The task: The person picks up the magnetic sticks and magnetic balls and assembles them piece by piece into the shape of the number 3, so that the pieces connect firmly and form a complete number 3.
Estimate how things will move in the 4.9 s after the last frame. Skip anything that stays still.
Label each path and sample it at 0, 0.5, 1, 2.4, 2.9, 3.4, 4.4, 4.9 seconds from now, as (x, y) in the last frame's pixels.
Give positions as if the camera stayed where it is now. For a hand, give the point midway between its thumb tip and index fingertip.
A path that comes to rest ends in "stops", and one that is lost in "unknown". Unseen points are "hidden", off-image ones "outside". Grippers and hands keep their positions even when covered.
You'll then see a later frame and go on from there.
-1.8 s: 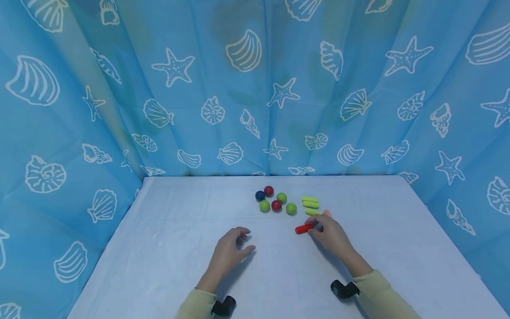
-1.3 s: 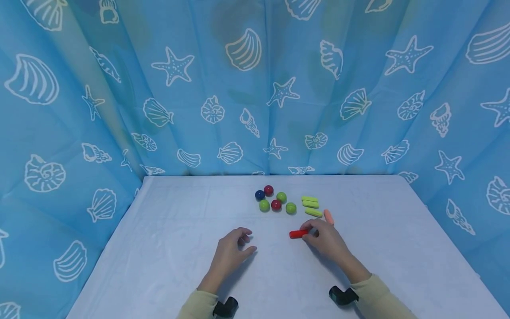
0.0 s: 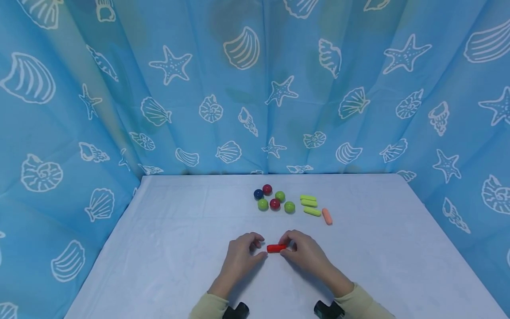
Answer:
green magnetic ball: (289, 207) (289, 207) (289, 207) (289, 207) (290, 207) (288, 212) (285, 237) (286, 244)
right hand: (283, 245) (279, 247) (279, 247) (296, 206) (291, 205) (290, 210) (287, 234) (287, 240)

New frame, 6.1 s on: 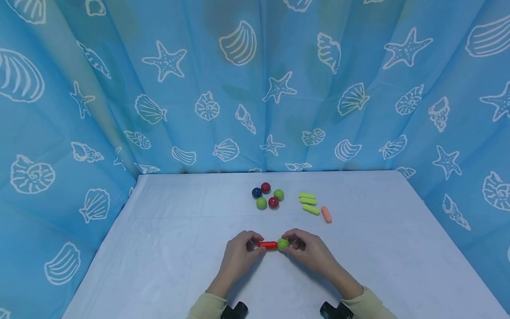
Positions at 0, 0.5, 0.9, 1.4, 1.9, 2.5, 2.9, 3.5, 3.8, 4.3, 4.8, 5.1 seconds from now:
green magnetic ball: (261, 203) (261, 203) (261, 203) (261, 203) (263, 203) (263, 204) (260, 207) (255, 214) (253, 219) (251, 228) (250, 239) (252, 243)
left hand: (267, 240) (259, 228) (258, 218) (262, 205) (268, 201) (268, 203) (265, 205) (261, 211) (259, 216) (257, 225) (257, 236) (259, 240)

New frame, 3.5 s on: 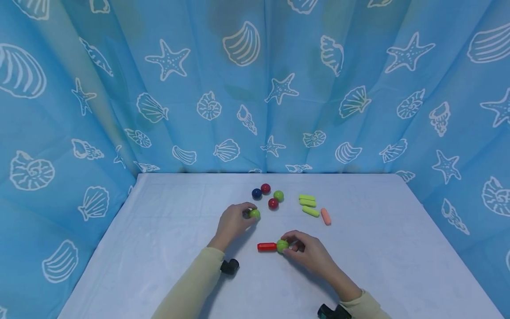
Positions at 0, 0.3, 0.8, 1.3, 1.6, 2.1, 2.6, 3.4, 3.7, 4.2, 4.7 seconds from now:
green magnetic ball: (255, 214) (253, 220) (250, 229) (249, 240) (252, 244) (251, 244) (251, 244) hidden hidden hidden hidden
left hand: (260, 212) (258, 217) (256, 226) (256, 237) (258, 241) (258, 241) (266, 236) (285, 239) stops
right hand: (286, 241) (286, 241) (286, 241) (285, 241) (285, 241) (286, 240) (286, 240) (288, 241) (288, 241) (302, 230) (325, 210)

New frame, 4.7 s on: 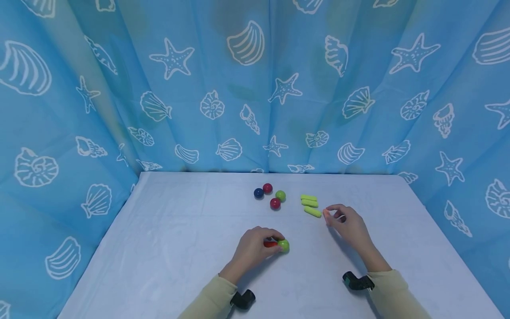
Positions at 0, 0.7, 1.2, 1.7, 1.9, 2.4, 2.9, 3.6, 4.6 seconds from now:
peach magnetic stick: (327, 216) (328, 217) (322, 228) (310, 236) (307, 237) (303, 237) (297, 230) (285, 228) (283, 229)
right hand: (327, 210) (327, 214) (323, 224) (310, 233) (306, 234) (302, 234) (298, 226) (287, 224) (287, 223)

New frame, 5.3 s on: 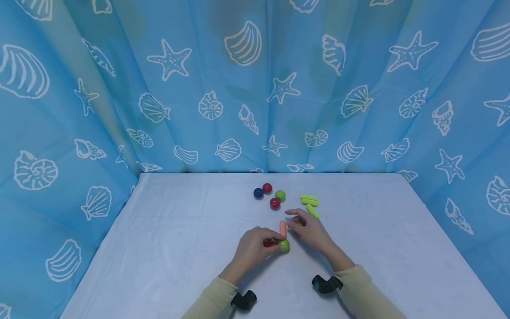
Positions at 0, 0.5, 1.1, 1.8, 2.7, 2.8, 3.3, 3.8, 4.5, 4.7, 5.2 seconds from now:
red magnetic ball: (275, 204) (275, 204) (275, 204) (279, 210) (283, 215) (283, 215) (282, 216) stops
right hand: (289, 216) (285, 204) (279, 201) (282, 206) (287, 212) (287, 212) (286, 213) (286, 213) (288, 214) (295, 213) (314, 207)

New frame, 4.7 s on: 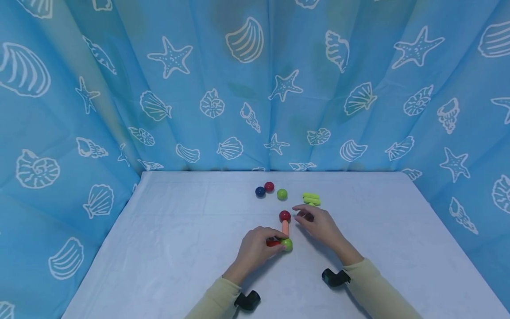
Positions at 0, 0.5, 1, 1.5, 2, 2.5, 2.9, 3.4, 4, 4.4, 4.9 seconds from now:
yellow-green magnetic stick: (312, 205) (314, 209) (311, 211) (304, 217) (304, 217) (294, 204) (288, 204) stops
right hand: (297, 211) (316, 206) (312, 208) (305, 215) (304, 214) (296, 201) (290, 200) (290, 202) (290, 202) (290, 202) (293, 199)

